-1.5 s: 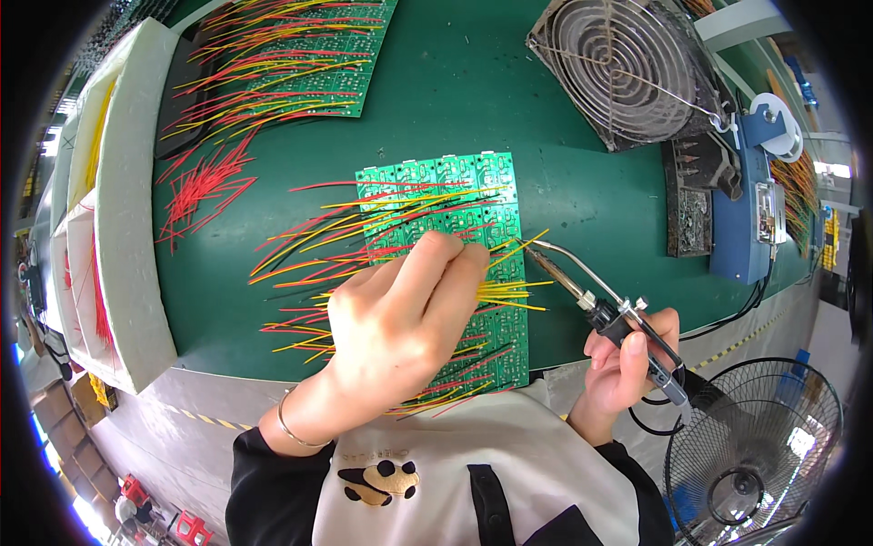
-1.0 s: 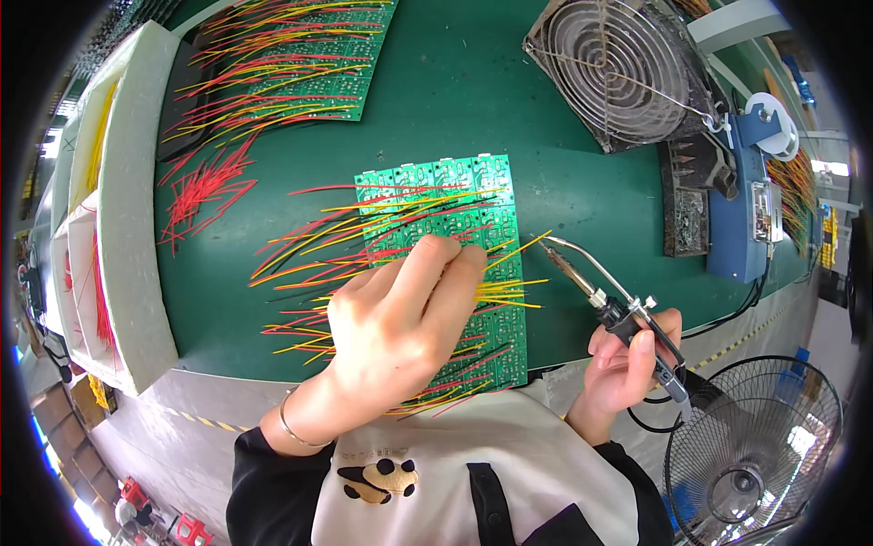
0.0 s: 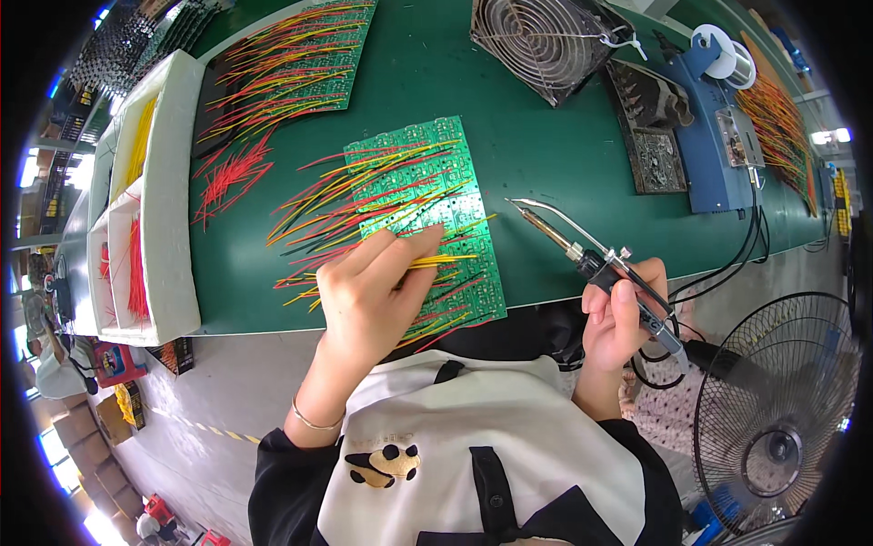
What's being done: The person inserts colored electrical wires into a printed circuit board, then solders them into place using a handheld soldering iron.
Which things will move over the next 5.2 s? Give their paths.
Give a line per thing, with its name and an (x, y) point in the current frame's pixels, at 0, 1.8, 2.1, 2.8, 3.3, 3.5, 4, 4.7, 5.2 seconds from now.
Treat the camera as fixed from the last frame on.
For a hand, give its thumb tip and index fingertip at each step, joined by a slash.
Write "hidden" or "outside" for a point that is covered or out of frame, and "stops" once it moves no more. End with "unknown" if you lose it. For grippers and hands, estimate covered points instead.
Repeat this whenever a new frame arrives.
soldering iron with solder feed tube: (603, 274) (582, 281) stops
right hand: (621, 285)/(623, 279) (603, 286)/(610, 292) unknown

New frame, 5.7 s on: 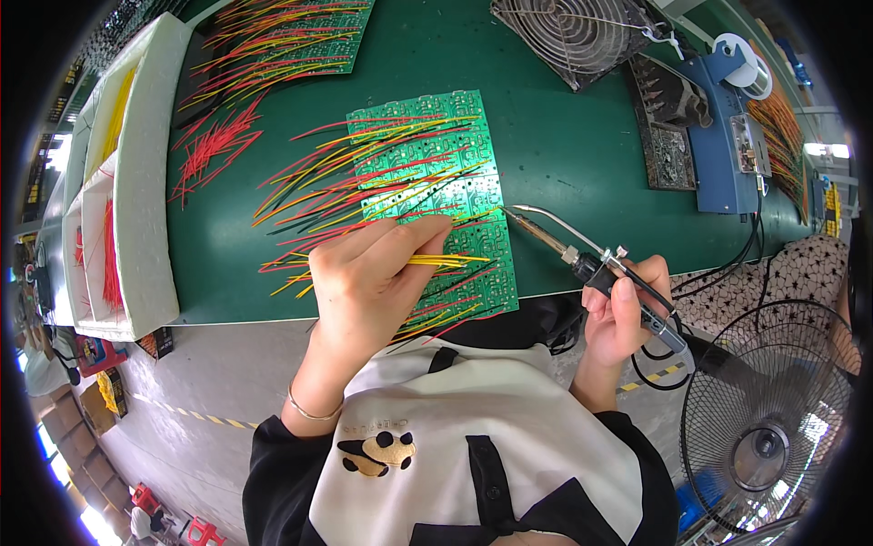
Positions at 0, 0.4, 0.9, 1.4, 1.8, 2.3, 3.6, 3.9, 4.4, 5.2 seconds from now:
soldering iron with solder feed tube: (596, 273) (600, 272) (598, 276) (596, 275) (598, 277) (602, 276) (634, 238) (642, 236) (619, 278) (604, 283)
green circuit board with wires: (435, 207) (435, 207) (435, 207) (435, 207) (435, 207) (435, 207) (436, 196) (437, 174) stops
bunch of yellow wires: (419, 259) (418, 260) (418, 264) (416, 264) (415, 267) (416, 269) (445, 282) (440, 237) (449, 264) hidden
left hand: (432, 235)/(434, 223) (430, 235)/(434, 224) (433, 235)/(435, 226) (435, 236)/(436, 227) (435, 236)/(435, 226) (436, 235)/(436, 228) (451, 277)/(470, 253) (434, 228)/(462, 194) (438, 249)/(459, 234) unknown
right hand: (624, 277)/(625, 289) (626, 276)/(627, 287) (627, 281)/(628, 290) (625, 281)/(626, 289) (625, 282)/(626, 288) (628, 282)/(629, 290) (643, 259)/(647, 253) (631, 249)/(648, 221) (652, 287)/(636, 284) (638, 288)/(628, 292)

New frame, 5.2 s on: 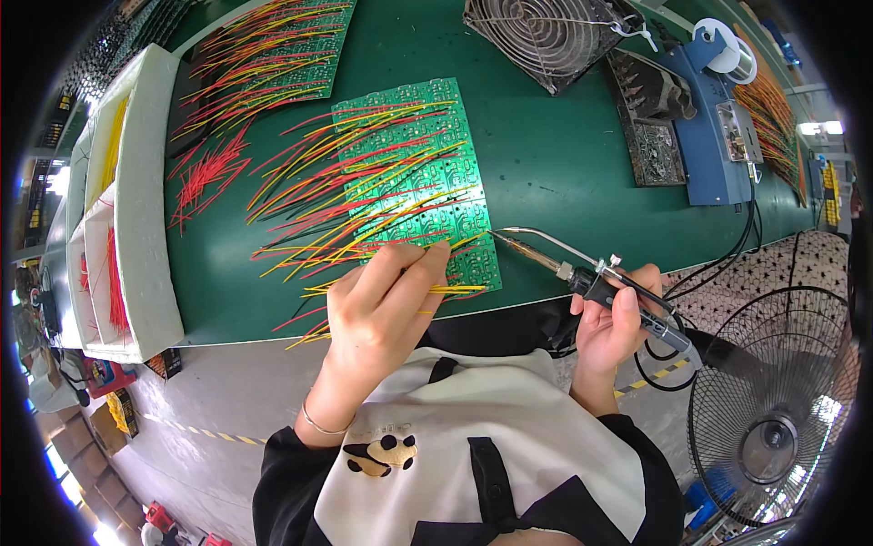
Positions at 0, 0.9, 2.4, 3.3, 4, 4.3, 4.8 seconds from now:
soldering iron with solder feed tube: (593, 287) (592, 286) (594, 283) (593, 285) (604, 282) (609, 278) (614, 276)
bunch of yellow wires: hidden (437, 289) (437, 289) (437, 289) (431, 276) (370, 284) (433, 305)
right hand: (627, 289)/(619, 293) (625, 286)/(620, 292) (630, 287)/(620, 291) (627, 290)/(620, 295) (641, 288)/(626, 289) (647, 279)/(628, 287) (648, 276)/(630, 279)

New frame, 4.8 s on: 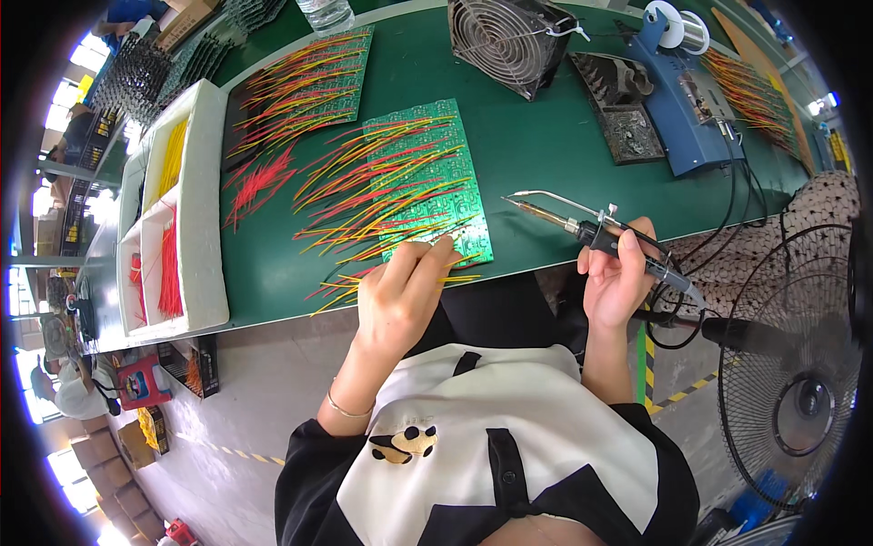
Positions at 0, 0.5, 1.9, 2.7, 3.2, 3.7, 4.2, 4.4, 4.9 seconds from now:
soldering iron with solder feed tube: (600, 239) (601, 249) (597, 266) (596, 263) (599, 255) (611, 247) (614, 236) (621, 228) (647, 221)
bunch of yellow wires: (445, 276) (465, 264) (475, 275) (476, 276) (477, 275) (478, 276) (477, 275) (477, 280) (185, 241)
left hand: (447, 261)/(446, 244) (458, 249)/(472, 236) (455, 261)/(477, 235) (453, 262)/(478, 235) (454, 262)/(480, 235) (455, 263)/(478, 235) (470, 258)/(481, 233) (472, 261)/(472, 227) (186, 240)/(177, 232)
right hand: (630, 233)/(617, 241) (629, 243)/(619, 251) (622, 259)/(618, 265) (622, 258)/(621, 267) (628, 239)/(619, 255) (639, 225)/(626, 247) (647, 219)/(630, 242) (655, 214)/(638, 235) (674, 213)/(656, 217)

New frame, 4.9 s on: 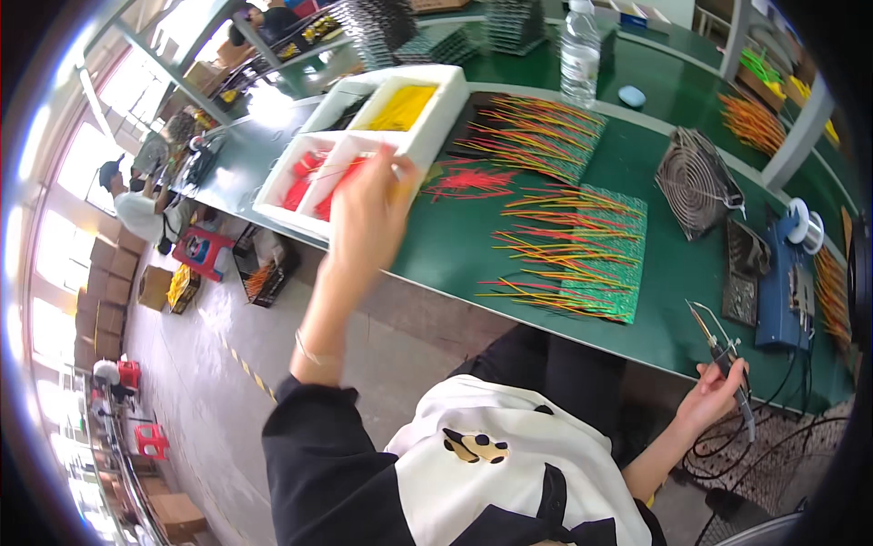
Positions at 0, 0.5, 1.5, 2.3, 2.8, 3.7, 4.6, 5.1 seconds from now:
soldering iron with solder feed tube: (722, 362) (717, 346) (731, 352) (734, 346) (733, 344) (731, 290) (696, 300) (694, 304)
bunch of yellow wires: (409, 180) (393, 103) hidden hidden hidden hidden hidden hidden
small bunch of red wires: hidden hidden hidden (338, 174) (324, 168) (591, 140) (600, 243) (597, 246)
left hand: (412, 180)/(406, 168) (394, 86)/(384, 78) (334, 168)/(337, 159) (351, 183)/(342, 183) (340, 174)/(338, 176) (578, 149)/(571, 144) (594, 240)/(608, 236) (593, 242)/(612, 235)
right hand: (742, 363)/(729, 361) (733, 347)/(719, 354) (738, 352)/(734, 348) (742, 349)/(737, 343) (742, 350)/(737, 344) (735, 292)/(731, 286) (696, 301)/(699, 298) (700, 308)/(701, 306)

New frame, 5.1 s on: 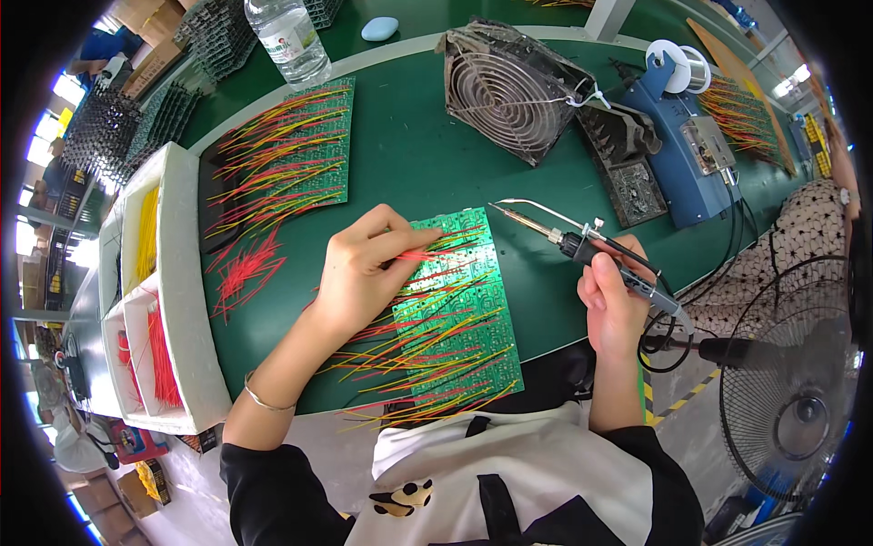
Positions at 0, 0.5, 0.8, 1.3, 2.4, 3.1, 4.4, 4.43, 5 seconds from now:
small bunch of red wires: (423, 254) (419, 254) (417, 256) (394, 207) (381, 218) (416, 229) (422, 242) stops
left hand: (416, 251)/(433, 230) (412, 250)/(436, 226) (419, 243)/(431, 226) (409, 230)/(401, 225) (408, 221)/(400, 227) (420, 233)/(429, 219) (414, 242)/(436, 220) stops
right hand: (598, 256)/(598, 249) (603, 253)/(606, 266) (598, 258)/(604, 264) (602, 255)/(605, 259) (604, 253)/(607, 260) (599, 260)/(602, 262) (598, 265)/(607, 266) (596, 264)/(606, 266) (592, 263)/(600, 265)

